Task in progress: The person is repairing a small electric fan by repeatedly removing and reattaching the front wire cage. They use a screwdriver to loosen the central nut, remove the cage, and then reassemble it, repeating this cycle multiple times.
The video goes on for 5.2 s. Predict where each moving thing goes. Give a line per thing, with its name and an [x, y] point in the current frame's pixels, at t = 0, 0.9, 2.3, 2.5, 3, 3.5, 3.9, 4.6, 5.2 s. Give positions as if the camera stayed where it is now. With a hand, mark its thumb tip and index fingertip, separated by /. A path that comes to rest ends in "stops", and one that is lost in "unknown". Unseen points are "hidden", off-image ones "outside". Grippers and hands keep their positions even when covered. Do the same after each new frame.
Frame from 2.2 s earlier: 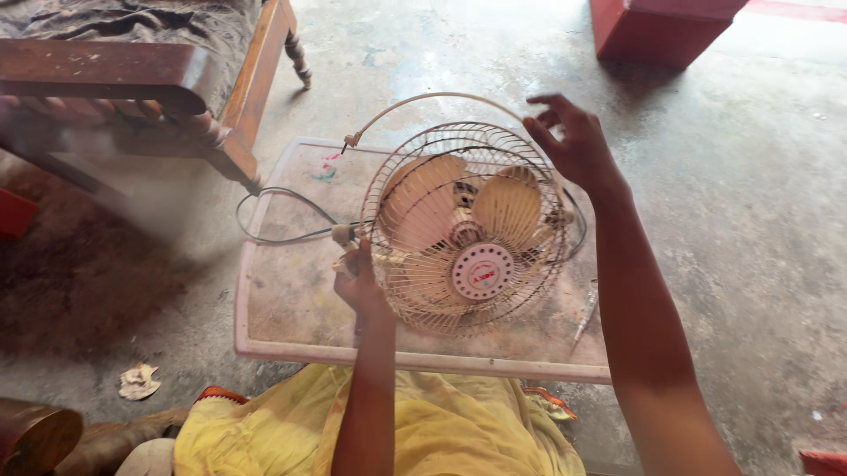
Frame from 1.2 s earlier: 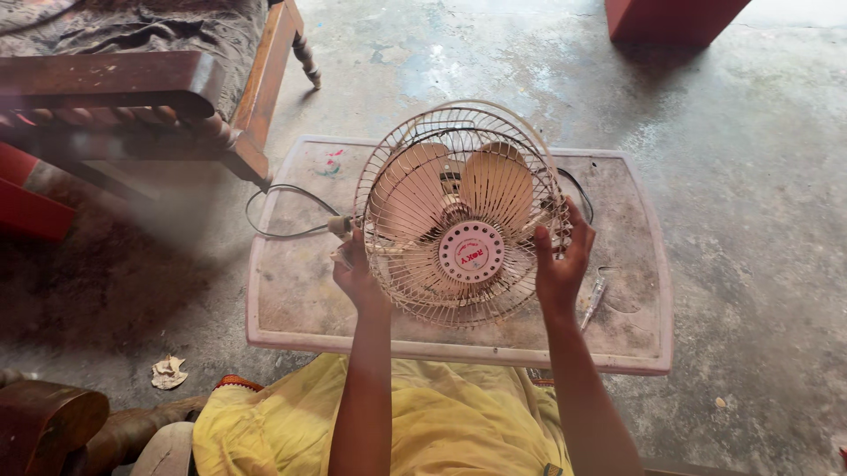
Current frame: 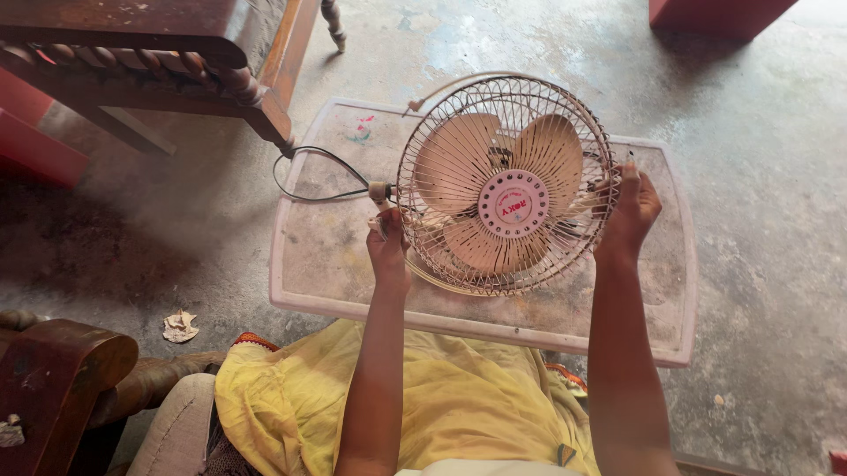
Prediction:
cream plastic cage rim band: [611, 185] [598, 206] [559, 293] [565, 287] [587, 248] [588, 233] stops
right hand: [632, 167]/[615, 175] [618, 165]/[607, 154] [623, 221]/[627, 210] [594, 236]/[600, 226] [603, 213]/[591, 209] [605, 192]/[601, 188] [607, 191]/[604, 188] [615, 188]/[611, 186] [613, 189]/[606, 186]

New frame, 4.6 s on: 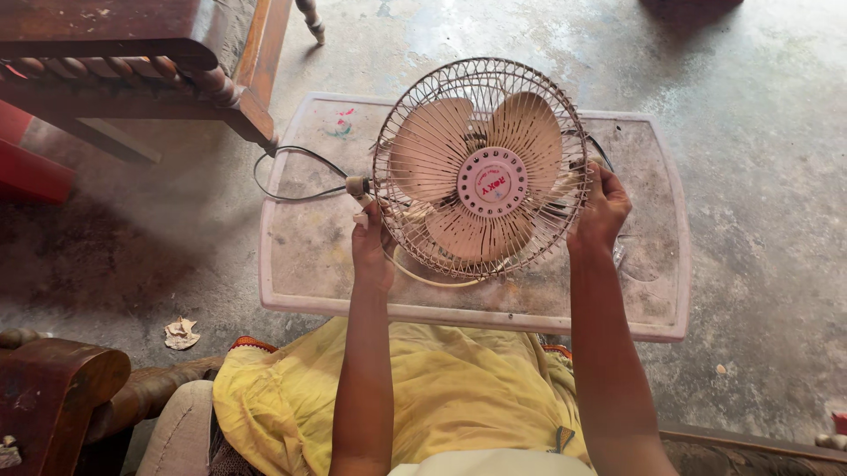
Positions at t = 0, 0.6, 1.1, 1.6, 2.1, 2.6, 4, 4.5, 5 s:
cream plastic cage rim band: [580, 212] [573, 213] [518, 270] [556, 240] [632, 162] [594, 153] [582, 146] [572, 109] [568, 99]
right hand: [596, 166]/[591, 165] [594, 167]/[586, 165] [512, 231]/[506, 231] [551, 237]/[548, 231] [597, 214]/[607, 192] [585, 193]/[591, 169] [582, 190]/[587, 160] [582, 184]/[582, 154] [588, 144]/[580, 140]

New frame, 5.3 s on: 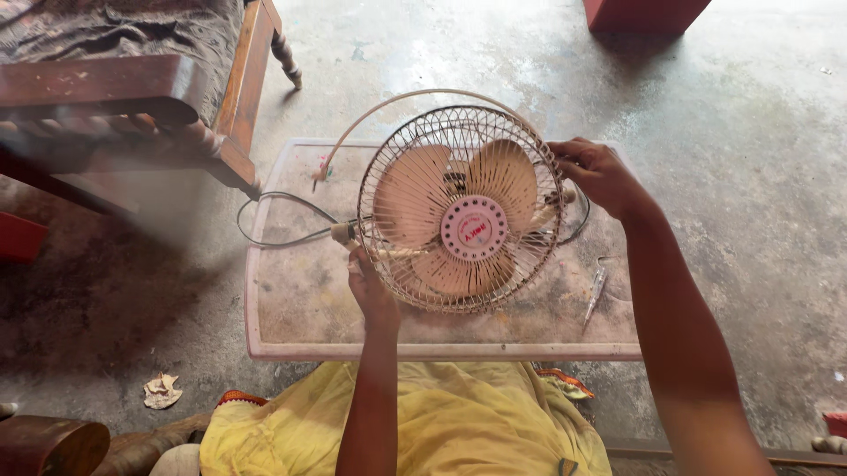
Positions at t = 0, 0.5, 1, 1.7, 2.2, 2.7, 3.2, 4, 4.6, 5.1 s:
front wire cage with pink badge: [474, 227] [474, 233] [472, 232] [463, 227] [471, 232] [465, 232] [464, 232] [460, 233] stops
cream plastic cage rim band: [529, 126] [524, 119] [504, 110] [479, 99] [430, 110] [375, 148] [365, 164] [512, 118] stops
right hand: [555, 159]/[541, 149] [546, 139]/[532, 132] [519, 119]/[511, 117] [490, 102]/[476, 101] [441, 101]/[428, 105] [384, 132]/[382, 132] [371, 148]/[364, 149] [363, 161]/[365, 157] [361, 167]/[360, 157] [361, 167]/[359, 161]

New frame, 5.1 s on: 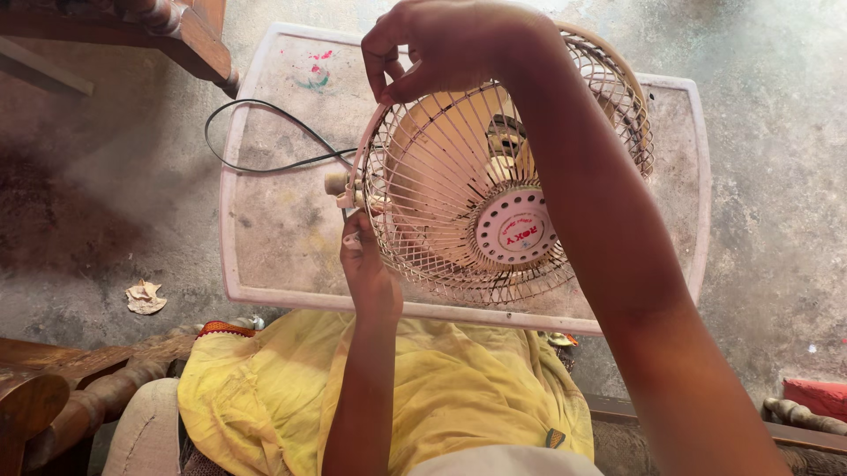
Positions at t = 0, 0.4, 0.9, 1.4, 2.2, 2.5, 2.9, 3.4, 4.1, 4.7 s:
cream plastic cage rim band: [611, 56] [599, 54] [596, 53] [596, 48] [612, 48] [611, 44] [619, 43] stops
left hand: [363, 223]/[376, 216] [358, 224]/[365, 218] [353, 226]/[364, 220] [348, 235]/[364, 242] [364, 250]/[380, 253] [359, 255]/[381, 256] [391, 277]/[391, 266] [390, 283]/[386, 263] [428, 298]/[403, 266] [425, 291]/[399, 261]

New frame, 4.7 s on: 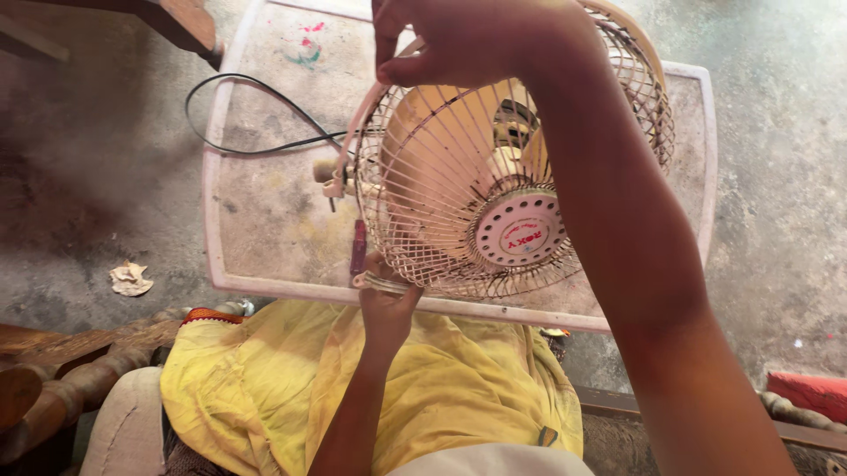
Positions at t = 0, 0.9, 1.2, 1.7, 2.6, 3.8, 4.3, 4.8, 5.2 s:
front wire cage with pink badge: [520, 229] [520, 229] [520, 229] [520, 229] [520, 229] [502, 221] stops
cream plastic cage rim band: [638, 34] [629, 35] [623, 37] [623, 44] [623, 38] [592, 28] [601, 33] [597, 40] [609, 32]
left hand: [421, 283]/[395, 251] [418, 279]/[398, 255] [414, 272]/[402, 247] [415, 273]/[402, 245] [385, 261]/[387, 252] [374, 248]/[379, 240] [371, 245]/[372, 224] [368, 240]/[367, 228] [373, 234]/[376, 231]
right hand: [386, 82]/[390, 61] [395, 70]/[400, 57] [389, 73]/[392, 59] [396, 74]/[396, 60] [391, 74]/[395, 57] [372, 107]/[377, 95] [369, 104]/[375, 95] [367, 98]/[366, 90] [364, 139]/[369, 124]

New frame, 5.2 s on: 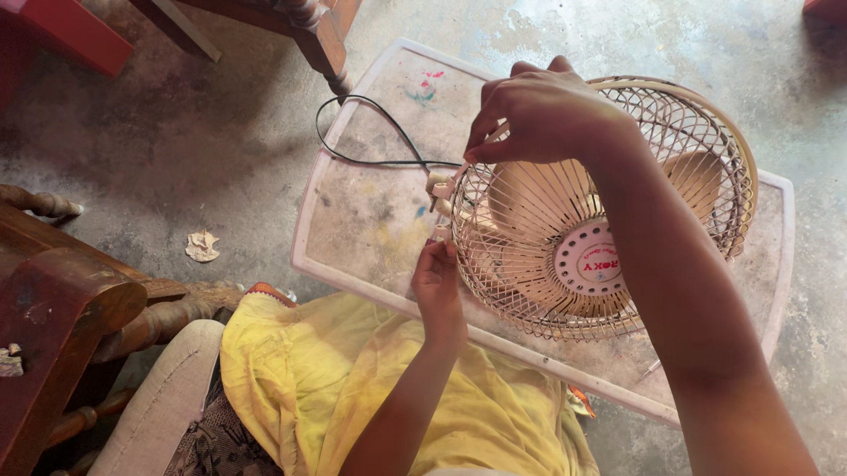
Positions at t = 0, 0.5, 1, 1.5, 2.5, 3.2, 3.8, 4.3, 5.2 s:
small beige electric fan: [589, 212] [574, 218] [593, 223] [614, 224] [622, 230] [618, 231] [643, 255] stops
front wire cage with pink badge: [593, 258] [580, 262] [584, 263] [581, 250] [567, 244] [574, 237] [595, 235] [614, 235] [787, 327]
cream plastic cage rim band: [723, 119] [673, 154] outside outside [729, 445] [634, 443] outside stops
left hand: [451, 251]/[454, 249] [437, 251]/[445, 249] [435, 247]/[450, 238] [440, 239]/[448, 229] [440, 240]/[446, 226] [436, 234]/[441, 230] [449, 231]/[449, 212] [488, 242]/[456, 208] [641, 343]/[647, 284]
right hand: [477, 166]/[482, 154] [468, 155]/[469, 144] [572, 46]/[578, 49] [830, 198]/[818, 193] [694, 270]/[683, 268] [697, 270]/[696, 275] [717, 289]/[708, 269] [724, 298]/[709, 278] [802, 367]/[765, 348]

